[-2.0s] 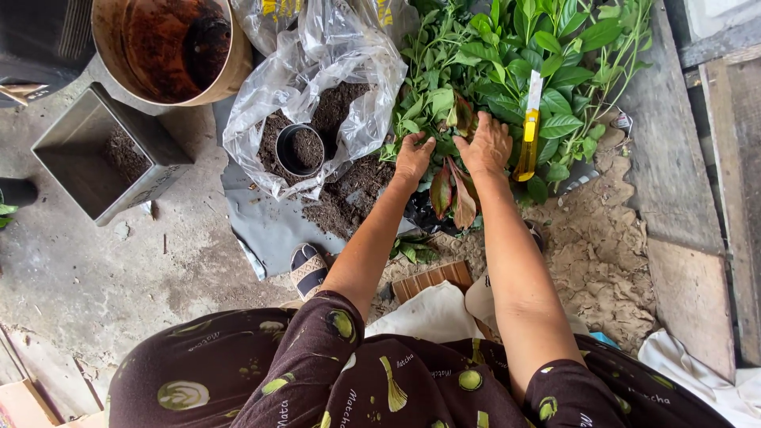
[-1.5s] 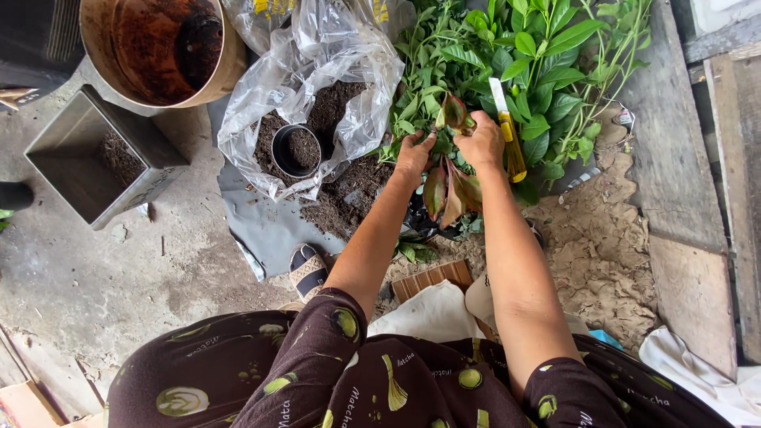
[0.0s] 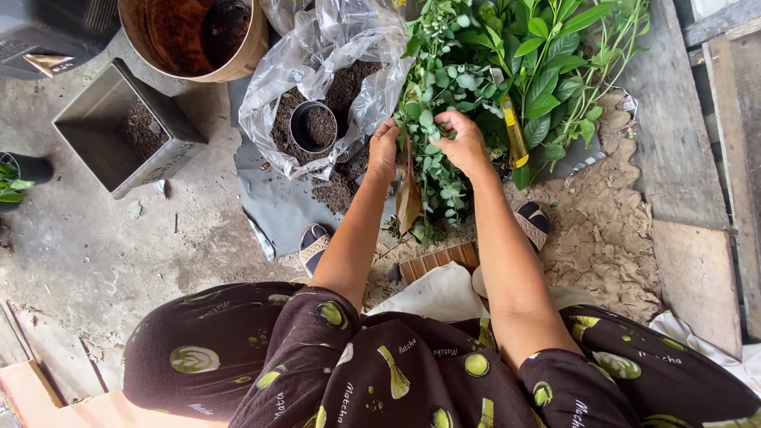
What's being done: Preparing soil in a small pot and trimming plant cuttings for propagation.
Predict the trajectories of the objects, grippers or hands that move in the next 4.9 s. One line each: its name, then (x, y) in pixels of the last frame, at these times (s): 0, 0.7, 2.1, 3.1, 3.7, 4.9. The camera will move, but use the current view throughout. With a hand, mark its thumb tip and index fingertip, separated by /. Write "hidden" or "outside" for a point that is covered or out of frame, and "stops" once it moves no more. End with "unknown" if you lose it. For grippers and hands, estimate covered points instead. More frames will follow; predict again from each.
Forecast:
leafy rose stem with small buds: hidden hidden hidden (416, 110) (422, 83) (460, 56)
bunch of small-leaved gray-green cuttings: (440, 109) (442, 116) (435, 122) (446, 124) (442, 126) (446, 142)
left hand: (397, 127)/(401, 121) (425, 117)/(422, 107) (396, 110)/(396, 110) (403, 145)/(402, 135) (414, 140)/(405, 137) (428, 151)/(414, 130)
right hand: (431, 139)/(436, 120) (450, 128)/(450, 109) (455, 144)/(457, 128) (474, 128)/(472, 114) (489, 100)/(502, 80) (466, 90)/(468, 81)

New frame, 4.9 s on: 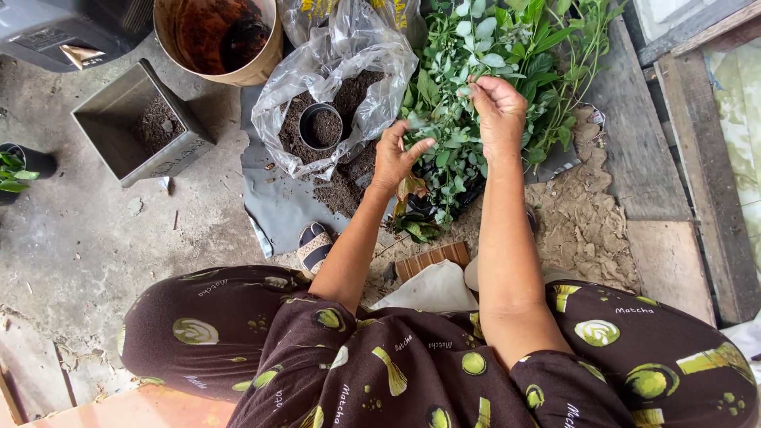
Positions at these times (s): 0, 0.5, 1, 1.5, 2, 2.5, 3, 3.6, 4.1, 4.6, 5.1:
leafy rose stem with small buds: (466, 59) (454, 62) (408, 65) (392, 65) (383, 63) (387, 61) (387, 69) (415, 76) (422, 78) (401, 81) (373, 79)
left hand: (434, 144)/(421, 124) (433, 146)/(430, 131) (422, 123)/(419, 117) (418, 119)/(413, 110) (409, 114)/(406, 106) (394, 101)/(409, 100) (406, 115)/(400, 104) (414, 117)/(403, 106) (415, 122)/(407, 112) (402, 111)/(399, 110) (388, 106)/(383, 101)
right hand: (472, 86)/(474, 77) (461, 91)/(463, 82) (450, 123)/(449, 108) (432, 150)/(431, 144) (435, 147)/(435, 143) (447, 150)/(442, 132) (434, 147)/(428, 140) (421, 145)/(427, 130) (423, 144)/(421, 135) (419, 152)/(422, 136) (452, 118)/(454, 115)

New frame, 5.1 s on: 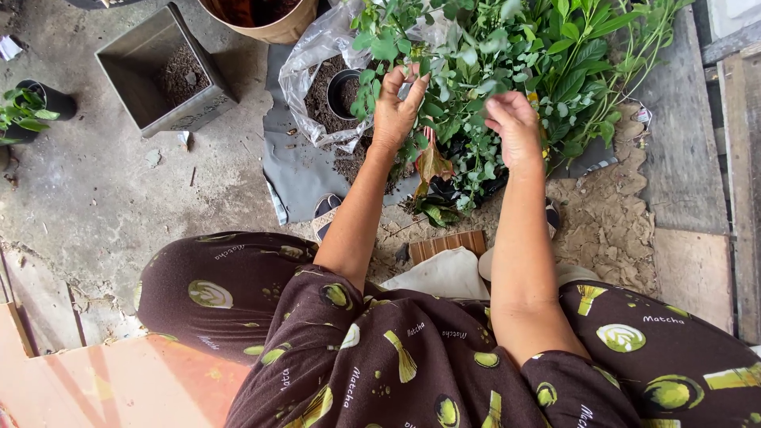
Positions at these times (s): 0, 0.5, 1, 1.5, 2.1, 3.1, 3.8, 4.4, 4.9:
yellow utility knife: (537, 117) (537, 117) (537, 117) (537, 117) (532, 103) (493, 133) (452, 148) (454, 143) (460, 143)
leafy rose stem with small buds: (410, 48) (421, 49) (427, 38) (421, 21) (415, 22) (388, 25) (370, 35) (381, 33) (382, 35)
left hand: (425, 79)/(419, 72) (434, 77)/(429, 69) (441, 76)/(431, 74) (447, 73)/(440, 65) (446, 74)/(438, 65) (427, 74)/(416, 70) (418, 74)/(410, 71) (426, 73)/(418, 74) (420, 75)/(412, 78)
right hand: (490, 99)/(493, 96) (461, 116)/(461, 101) (486, 107)/(501, 88) (533, 99)/(539, 92) (526, 115)/(536, 105) (515, 97)/(509, 82) (461, 108)/(454, 118) (454, 104)/(451, 98) (456, 108)/(451, 106)

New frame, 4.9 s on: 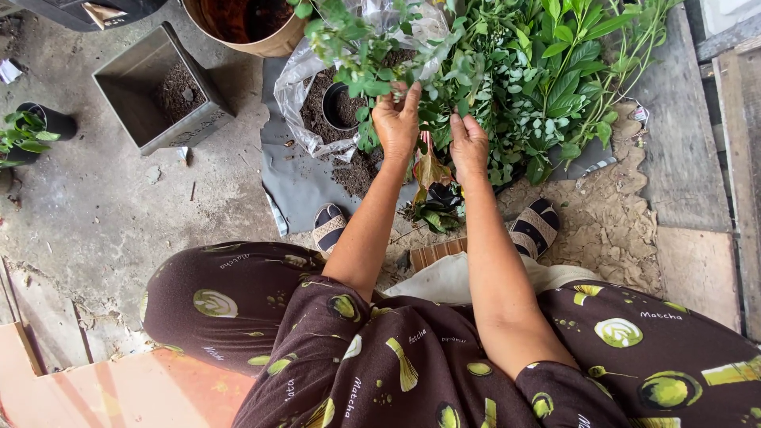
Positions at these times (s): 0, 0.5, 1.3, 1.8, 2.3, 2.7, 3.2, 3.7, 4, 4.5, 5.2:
yellow utility knife: (457, 152) (464, 151) (493, 145) (483, 143) (477, 146) (481, 142) (473, 138) (484, 143) (493, 144) (474, 147) (463, 143)
leafy rose stem with small buds: (378, 50) (382, 54) (382, 87) (382, 84) (369, 83) (372, 84) (373, 91) (372, 83) (379, 56) (380, 54) (388, 51)
left hand: (416, 86)/(409, 89) (415, 86)/(410, 85) (393, 90)/(401, 78) (415, 92)/(426, 83) (421, 88)/(420, 82) (427, 92)/(428, 85) (430, 96)/(428, 88) (421, 92)/(422, 88) (412, 93)/(403, 87) (417, 87)/(415, 89) (433, 94)/(428, 96)
right hand: (453, 116)/(449, 114) (468, 110)/(460, 103) (500, 100)/(493, 91) (471, 100)/(479, 78) (466, 113)/(461, 97) (469, 107)/(464, 92) (460, 111)/(459, 97) (486, 103)/(481, 98) (503, 97)/(497, 95) (464, 108)/(454, 106) (454, 110)/(449, 94)

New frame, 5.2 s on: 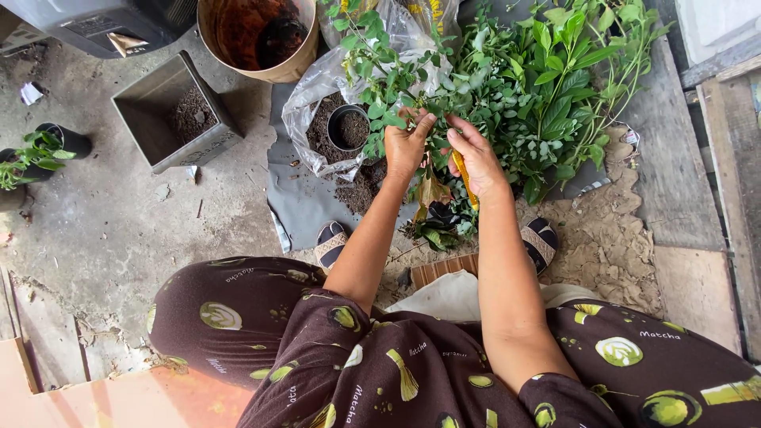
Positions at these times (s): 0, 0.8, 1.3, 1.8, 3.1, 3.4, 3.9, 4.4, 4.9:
yellow utility knife: (459, 160) (457, 163) (458, 163) (471, 159) (485, 149) (489, 148) (496, 142) (504, 111) (510, 108)
leafy rose stem with small buds: (390, 77) (398, 80) (395, 86) (396, 81) (421, 88) (434, 93) (433, 81) (447, 99) (444, 102)
left hand: (432, 117)/(426, 119) (431, 122)/(424, 124) (425, 119)/(419, 119) (424, 118)/(419, 113) (431, 122)/(431, 112) (428, 126)/(426, 115) (430, 121)/(423, 117) (427, 130)/(427, 118) (427, 134)/(429, 118)
right hand: (451, 132)/(446, 117) (446, 134)/(446, 119) (450, 132)/(449, 122) (473, 121)/(466, 121) (483, 119)/(487, 119) (489, 119)/(492, 115) (493, 108)/(495, 96) (481, 88)/(489, 74) (485, 86)/(494, 74)

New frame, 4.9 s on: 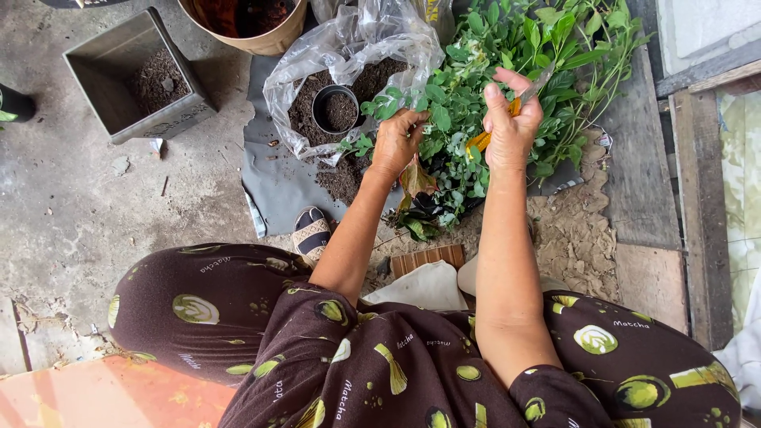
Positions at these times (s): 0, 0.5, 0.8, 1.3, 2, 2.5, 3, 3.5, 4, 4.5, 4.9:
yellow utility knife: (511, 111) (519, 124) (491, 129) (492, 119) (528, 120) (549, 112) (514, 140) (477, 142) (473, 146) (453, 155) (442, 159)
leafy rose stem with small buds: (442, 97) (445, 98) (447, 99) (448, 100) (453, 99) (434, 92) (402, 76) (399, 87) (408, 69) (424, 78) (417, 83)
left hand: (423, 129)/(426, 113) (425, 132)/(428, 118) (428, 133)/(430, 119) (430, 136)/(430, 122) (420, 136)/(422, 125) (407, 139)/(405, 127) (418, 112)/(414, 104) (413, 101)/(408, 86) (419, 102)/(413, 73) (390, 92)/(388, 78) (421, 99)/(415, 89)
right hand: (490, 87)/(498, 74) (560, 94)/(547, 63) (508, 100)/(509, 72) (498, 91)/(503, 70) (515, 97)/(520, 73) (552, 89)/(567, 66) (534, 103)/(520, 92) (456, 127)/(458, 120) (463, 125)/(460, 124) (452, 131)/(451, 127) (442, 132)/(439, 130)

